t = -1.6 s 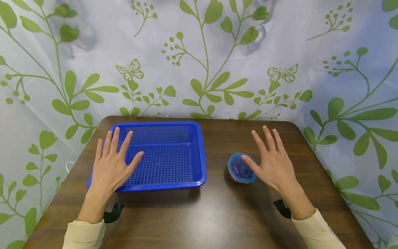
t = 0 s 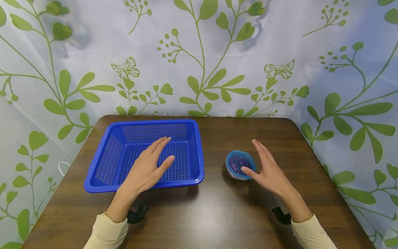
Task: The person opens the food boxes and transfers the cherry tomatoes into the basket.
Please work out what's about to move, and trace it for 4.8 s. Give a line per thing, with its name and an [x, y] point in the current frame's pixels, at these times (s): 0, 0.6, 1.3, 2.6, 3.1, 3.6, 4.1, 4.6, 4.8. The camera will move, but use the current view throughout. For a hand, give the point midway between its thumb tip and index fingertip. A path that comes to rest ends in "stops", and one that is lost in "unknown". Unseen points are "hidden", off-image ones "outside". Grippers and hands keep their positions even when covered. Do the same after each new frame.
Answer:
left hand: [174, 148] [192, 155] [216, 161] [249, 177] [254, 178] stops
right hand: [251, 155] [249, 162] [250, 166] [249, 167] stops

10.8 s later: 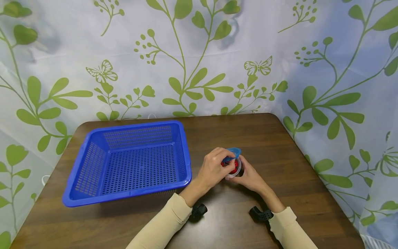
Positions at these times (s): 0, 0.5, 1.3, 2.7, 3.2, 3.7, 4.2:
translucent blue box lid: [227, 155] [227, 156] [228, 157] [224, 188] [221, 201] [219, 203] [217, 206]
left hand: [238, 160] [237, 159] [236, 163] [229, 199] [226, 211] [225, 220] [226, 229]

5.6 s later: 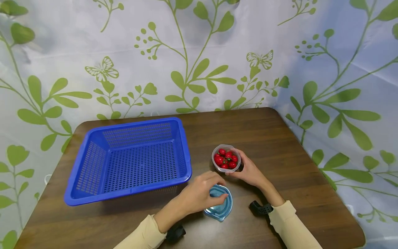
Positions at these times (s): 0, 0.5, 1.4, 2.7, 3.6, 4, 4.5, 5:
red cherry tomato: hidden hidden hidden [235, 156] [239, 156] [247, 156] [247, 154] [232, 150]
left hand: [229, 192] [239, 176] [243, 158] [240, 157] [243, 157] [251, 158] [251, 156] [235, 153]

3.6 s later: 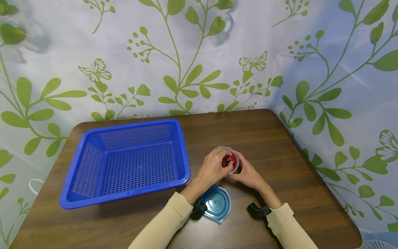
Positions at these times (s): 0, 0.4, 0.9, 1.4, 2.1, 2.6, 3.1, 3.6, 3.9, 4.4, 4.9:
red cherry tomato: [231, 158] [238, 159] [238, 157] [223, 154] [201, 149] [189, 146] [175, 144] [162, 143] [156, 145] [156, 149] [156, 155]
left hand: [234, 159] [242, 161] [241, 160] [226, 156] [204, 151] [191, 148] [178, 147] [164, 146] [158, 147] [157, 152] [158, 157]

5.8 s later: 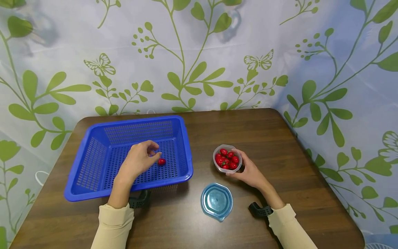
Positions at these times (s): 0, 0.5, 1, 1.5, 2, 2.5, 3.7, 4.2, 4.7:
left hand: [162, 152] [173, 147] [187, 147] [200, 151] [217, 156] [227, 160] stops

